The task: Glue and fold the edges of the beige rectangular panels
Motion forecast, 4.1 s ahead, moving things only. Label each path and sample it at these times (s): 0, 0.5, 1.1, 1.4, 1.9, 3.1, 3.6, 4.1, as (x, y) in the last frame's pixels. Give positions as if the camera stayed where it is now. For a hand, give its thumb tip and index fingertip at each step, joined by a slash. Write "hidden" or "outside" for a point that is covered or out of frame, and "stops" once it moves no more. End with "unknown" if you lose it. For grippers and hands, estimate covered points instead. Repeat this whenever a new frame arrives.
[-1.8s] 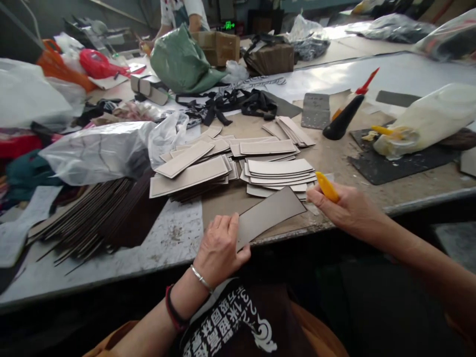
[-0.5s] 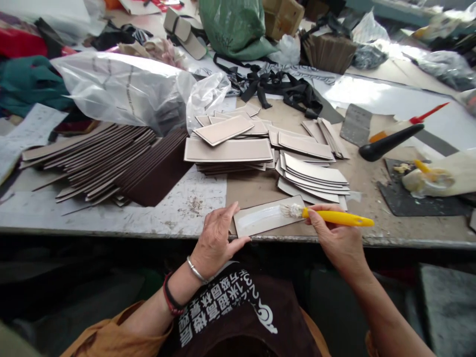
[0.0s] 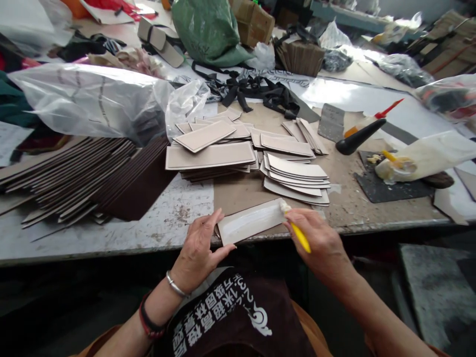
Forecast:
yellow-handled glue brush: (297, 230) (292, 246) (265, 240) (279, 224) (322, 223) hidden (345, 148) (305, 216)
beige dark-edged rectangular panel: (251, 221) (257, 215) (261, 213) (261, 214) (256, 220) (270, 212) (268, 217) (266, 226)
thin tan insert strip: hidden hidden hidden hidden hidden hidden (315, 141) (268, 214)
left hand: (229, 243)/(221, 210) (235, 239)/(225, 207) (238, 246)/(222, 208) (237, 246)/(222, 207) (237, 241)/(227, 207) (239, 228)/(236, 198) (240, 232)/(234, 200) (238, 243)/(229, 195)
right hand: (288, 224)/(281, 218) (283, 241)/(271, 234) (251, 240)/(244, 235) (260, 224)/(258, 219) (309, 220)/(304, 216) unknown

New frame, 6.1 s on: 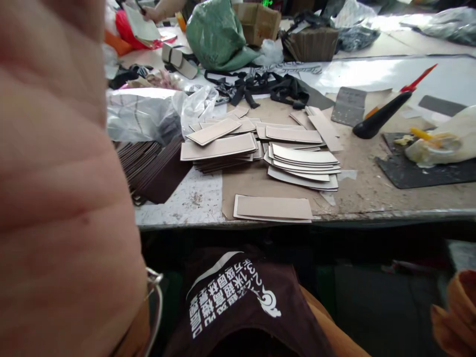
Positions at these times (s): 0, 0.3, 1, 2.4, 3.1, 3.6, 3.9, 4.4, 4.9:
yellow-handled glue brush: hidden (358, 190) (288, 207) (283, 207) (282, 208) (281, 209) (294, 207) (294, 210) (329, 205)
thin tan insert strip: (274, 207) (274, 207) (268, 209) (267, 209) (266, 208) (264, 208) (265, 208) (265, 208) (270, 208)

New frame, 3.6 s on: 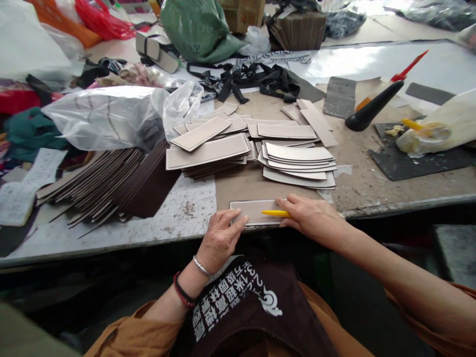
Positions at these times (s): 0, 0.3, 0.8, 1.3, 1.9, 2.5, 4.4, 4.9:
yellow-handled glue brush: (278, 213) (291, 210) (291, 213) (327, 207) (307, 212) (317, 211) hidden hidden
left hand: (239, 228)/(249, 218) (239, 228)/(250, 218) (240, 227)/(250, 219) (264, 243)/(265, 217) (264, 242)/(266, 218) (271, 240)/(273, 218) unknown
right hand: (283, 220)/(277, 205) (293, 219)/(288, 202) (294, 220)/(288, 205) (318, 209)/(313, 202) (302, 220)/(295, 202) (308, 216)/(305, 198) unknown

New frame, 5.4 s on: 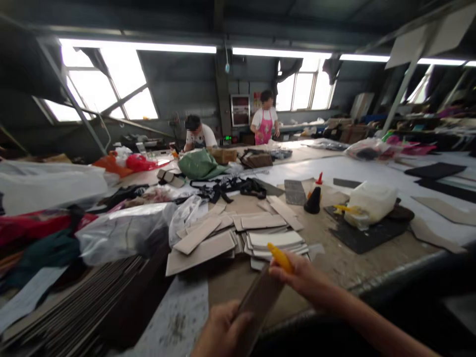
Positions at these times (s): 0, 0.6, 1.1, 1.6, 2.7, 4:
yellow-handled glue brush: (282, 260) (277, 268) (273, 293) (270, 327) (257, 329) (262, 303)
beige dark-edged rectangular panel: (260, 302) (251, 323) (238, 306) (235, 293) (222, 302) (218, 298)
thin tan insert strip: (260, 302) (251, 323) (238, 306) (235, 293) (222, 302) (218, 298)
left hand: (254, 311)/(250, 329) (256, 325)/(262, 324) (249, 309)/(251, 303) (240, 299)/(245, 296) (227, 300)/(237, 298) (221, 294)/(234, 299)
right hand: (274, 274)/(273, 276) (258, 275)/(265, 275) (250, 291)/(261, 299) (246, 329)/(259, 353) (235, 340)/outside (241, 307)/(258, 329)

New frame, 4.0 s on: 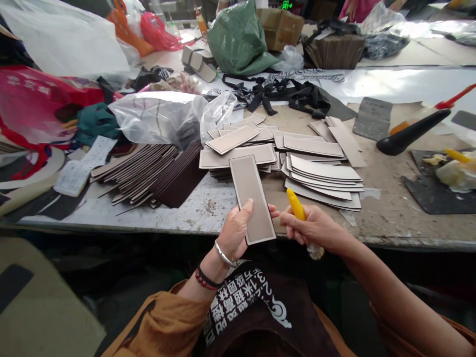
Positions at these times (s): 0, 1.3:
yellow-handled glue brush: (301, 218) (314, 223)
beige dark-edged rectangular panel: (252, 199) (266, 222)
thin tan insert strip: (252, 199) (266, 222)
left hand: (257, 198)/(268, 205) (295, 258)/(288, 225)
right hand: (278, 214)/(287, 233) (293, 217)/(301, 226)

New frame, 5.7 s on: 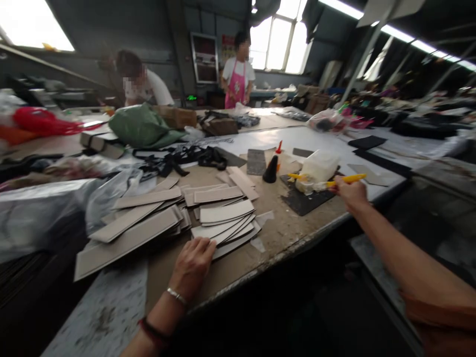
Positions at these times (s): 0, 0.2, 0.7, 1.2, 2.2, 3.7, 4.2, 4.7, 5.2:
yellow-handled glue brush: (341, 181) (339, 187) (310, 201) (305, 210) (206, 279) (179, 289) (227, 249) (173, 329) (174, 317)
beige dark-edged rectangular panel: (217, 229) (211, 236) (226, 214) (222, 213) (182, 307) (186, 284) stops
left hand: (208, 253)/(216, 247) (208, 262)/(213, 252) (218, 241)/(218, 243) (198, 229)/(204, 227) (155, 348)/(152, 314) (168, 337)/(152, 299) (165, 332)/(151, 300) (164, 331)/(152, 300) (167, 335)/(151, 299)
right hand: (336, 174)/(335, 176) (333, 184)/(334, 185) (310, 195)/(306, 197) (308, 200)/(305, 206) (199, 276)/(202, 274) (169, 289)/(176, 287) (217, 249)/(223, 246) (169, 325)/(157, 322) (170, 319)/(164, 320)

